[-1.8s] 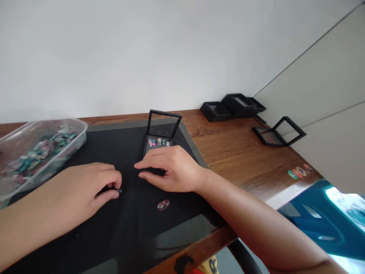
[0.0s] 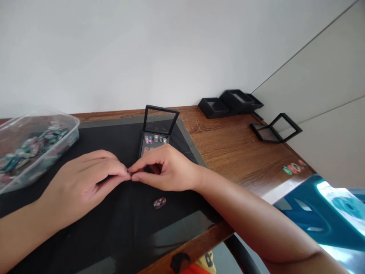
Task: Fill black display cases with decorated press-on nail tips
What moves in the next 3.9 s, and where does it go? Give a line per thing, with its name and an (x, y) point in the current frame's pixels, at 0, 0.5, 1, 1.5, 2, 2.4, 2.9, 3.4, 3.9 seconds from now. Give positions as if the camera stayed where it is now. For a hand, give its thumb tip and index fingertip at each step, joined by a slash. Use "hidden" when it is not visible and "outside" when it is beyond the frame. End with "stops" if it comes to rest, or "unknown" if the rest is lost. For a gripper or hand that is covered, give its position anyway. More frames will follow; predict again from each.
small purple patterned nail tip: (129, 175) (128, 173) (116, 198) (117, 196) (127, 174) (128, 173) (126, 183) (128, 185) (130, 182)
left hand: (125, 172)/(125, 176) (123, 169)/(124, 168) (123, 170)/(126, 175) (114, 196)/(116, 196) (131, 179)/(127, 172) (130, 175)/(127, 172) (134, 186)/(127, 177) (131, 184)/(130, 178) (127, 180)/(137, 175)
right hand: (131, 178)/(127, 176) (130, 180)/(129, 175) (129, 182)/(131, 180) (133, 177)/(133, 176) (133, 182)/(130, 178) (134, 181)/(127, 184) (126, 190)/(126, 189) (129, 191)/(130, 188) (132, 184)/(131, 184)

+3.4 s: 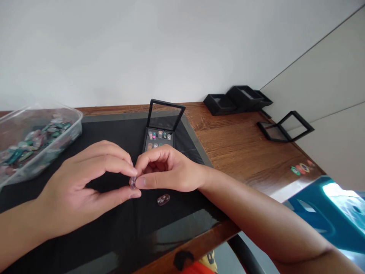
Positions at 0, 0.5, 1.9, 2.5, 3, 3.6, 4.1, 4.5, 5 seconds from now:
small purple patterned nail tip: (133, 182) (134, 179) (131, 168) (135, 172) (172, 125) (166, 147) stops
left hand: (135, 180)/(135, 175) (131, 176)/(142, 171) (131, 170)/(132, 164) (136, 171)/(137, 151) (133, 165)/(134, 158) (136, 181)/(143, 184) (137, 182)/(142, 186) (139, 184)/(144, 187) (142, 192)/(148, 191)
right hand: (134, 188)/(135, 185) (137, 181)/(136, 180) (131, 185)/(134, 172) (130, 189)/(127, 169) (169, 130)/(166, 124) (165, 153)/(161, 146) (166, 154)/(164, 147) (168, 151)/(167, 146) (167, 201)/(160, 187)

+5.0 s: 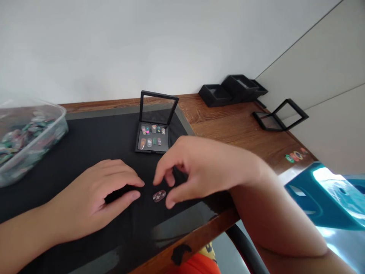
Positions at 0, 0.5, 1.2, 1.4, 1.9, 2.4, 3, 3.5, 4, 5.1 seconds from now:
large maroon patterned nail tip: (159, 196) (160, 193) (169, 139) (168, 137) (166, 141) (161, 140) (164, 141) stops
black hinged display case with nail tips: (153, 138) (153, 138) (153, 138) (153, 138) (153, 138) (153, 138) (153, 138) (153, 138) (153, 138) (154, 151)
left hand: (136, 189)/(143, 187) (130, 178)/(138, 177) (134, 185)/(139, 182) (133, 183)/(139, 182) (133, 177)/(138, 180) (132, 172)/(138, 175) (131, 172)/(138, 176) (132, 173)/(138, 177) (134, 175)/(140, 180) (130, 171)/(143, 158)
right hand: (163, 196)/(155, 183) (159, 198)/(155, 202) (167, 145)/(172, 138) (167, 144)/(173, 129) (171, 142)/(165, 139) (170, 137)/(168, 139) (170, 142)/(165, 143) (169, 144)/(164, 140) (172, 130)/(176, 128) (168, 109)/(170, 109)

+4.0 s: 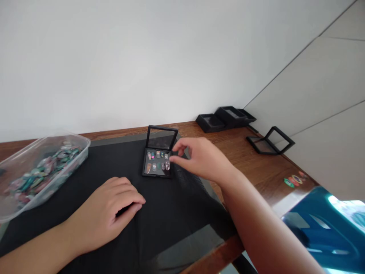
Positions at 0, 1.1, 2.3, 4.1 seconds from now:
black hinged display case with nail tips: (157, 162) (157, 176) (149, 181) (187, 143)
left hand: (139, 199)/(144, 204) (135, 195)/(146, 182) (138, 201)/(128, 167) unknown
right hand: (172, 157)/(176, 155) (169, 142)/(170, 140) (167, 197)/(170, 196) (187, 155)/(192, 138)

